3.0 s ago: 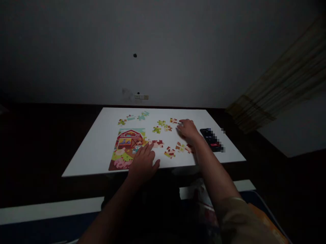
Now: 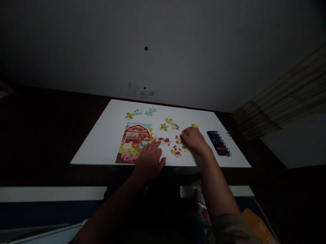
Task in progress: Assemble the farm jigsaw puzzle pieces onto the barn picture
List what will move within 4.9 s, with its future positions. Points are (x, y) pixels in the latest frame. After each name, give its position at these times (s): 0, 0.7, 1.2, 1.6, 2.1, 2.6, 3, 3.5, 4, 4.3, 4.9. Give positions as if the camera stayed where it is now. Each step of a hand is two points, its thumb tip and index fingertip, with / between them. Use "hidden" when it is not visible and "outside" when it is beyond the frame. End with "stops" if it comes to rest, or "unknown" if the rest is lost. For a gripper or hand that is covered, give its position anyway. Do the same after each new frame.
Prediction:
cow-patterned jigsaw piece with yellow edge: (179, 139) (176, 139) (167, 143) (157, 144) (158, 146) (158, 147) (159, 148) (158, 148) (159, 148) (160, 148) (160, 150)
left hand: (164, 159)/(163, 154) (164, 160)/(162, 153) (157, 158)/(155, 154) (157, 159)/(155, 152) (157, 158)/(157, 146) stops
right hand: (182, 133)/(183, 133) (176, 142)/(179, 137) (172, 141)/(170, 134) (163, 146)/(160, 142) (161, 159)/(158, 150) (163, 159)/(161, 151) (165, 157)/(165, 149) (163, 157)/(162, 150) (162, 153)/(164, 147) (163, 154)/(164, 147) (164, 155)/(164, 146)

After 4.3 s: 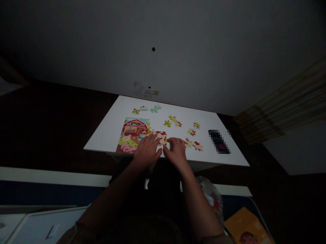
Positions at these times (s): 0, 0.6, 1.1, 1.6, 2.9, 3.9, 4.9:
cow-patterned jigsaw piece with yellow edge: (164, 140) (164, 142) (171, 137) (168, 134) (166, 134) (168, 135) (168, 138)
right hand: (166, 147)/(168, 141) (167, 147)/(167, 139) (176, 141)/(173, 135) (172, 137)/(169, 135) (168, 136)/(166, 134) (171, 138)/(169, 130) unknown

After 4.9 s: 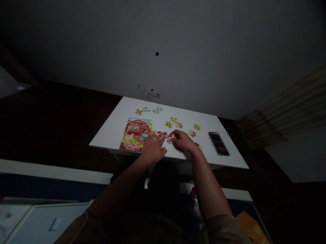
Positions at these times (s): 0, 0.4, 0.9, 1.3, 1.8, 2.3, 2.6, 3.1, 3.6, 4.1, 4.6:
cow-patterned jigsaw piece with yellow edge: (170, 138) (169, 139) (170, 139) (170, 139) (170, 139) (170, 140) (171, 135) (178, 136) (175, 136) stops
cow-patterned jigsaw piece with yellow-green edge: (178, 147) (178, 147) (178, 147) (178, 147) (178, 147) (178, 147) (178, 147) (178, 147) (178, 147) (179, 146) (175, 141)

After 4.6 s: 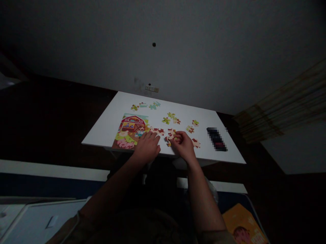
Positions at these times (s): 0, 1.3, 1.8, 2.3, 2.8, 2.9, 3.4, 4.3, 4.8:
cow-patterned jigsaw piece with yellow-green edge: (172, 138) (155, 140) (156, 141) (161, 138) (158, 139) stops
left hand: (159, 145)/(160, 139) (141, 140)/(142, 129) (142, 140)/(143, 129) (142, 140)/(143, 129) (142, 140)/(143, 129) (142, 140)/(143, 129) (143, 140)/(143, 129) (152, 141)/(155, 132) (153, 137)/(154, 132)
right hand: (172, 139)/(175, 134) (158, 146)/(158, 132) (161, 141)/(160, 134) (167, 136)/(166, 131) (162, 143)/(160, 139) (161, 144)/(160, 139) (162, 142)/(161, 137) (163, 143)/(165, 137) (161, 142)/(164, 138)

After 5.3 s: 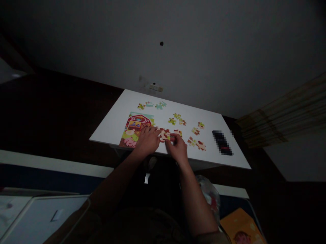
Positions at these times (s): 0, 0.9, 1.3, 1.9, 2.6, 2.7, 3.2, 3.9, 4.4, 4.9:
cow-patterned jigsaw piece with yellow edge: (178, 133) hidden hidden (176, 133) (167, 139) (167, 140) (166, 139) stops
assembled barn puzzle section: (138, 129) (136, 129) (133, 128) stops
left hand: (160, 137)/(163, 131) (159, 139)/(161, 132) (155, 139)/(157, 132) stops
right hand: (169, 140)/(171, 135) (176, 133)/(177, 129) (171, 134)/(171, 130) (177, 135)/(179, 129) (172, 139)/(170, 136) (172, 139)/(170, 137) (171, 139)/(168, 137) (167, 141)/(167, 137) stops

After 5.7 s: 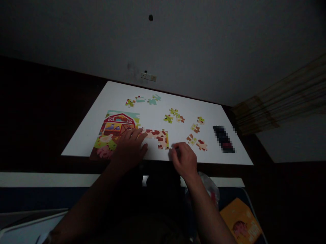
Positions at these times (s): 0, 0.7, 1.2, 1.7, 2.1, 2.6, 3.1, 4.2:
green, cream and brown jigsaw piece: (192, 140) (192, 140) (191, 139) (175, 141) (172, 140) (172, 141) (160, 140) (163, 140)
left hand: (146, 145)/(148, 135) (147, 145)/(149, 135) (151, 142)/(152, 132) (151, 143)/(153, 133) (150, 143)/(153, 133) (150, 143)/(152, 134) (149, 143)/(152, 134) (162, 145)/(163, 137)
right hand: (174, 151)/(173, 149) (174, 153)/(171, 147) (191, 142)/(196, 137) (181, 147)/(182, 138) (179, 146)/(177, 137) (179, 146)/(178, 138) (166, 139)/(161, 136) (177, 142)/(171, 140)

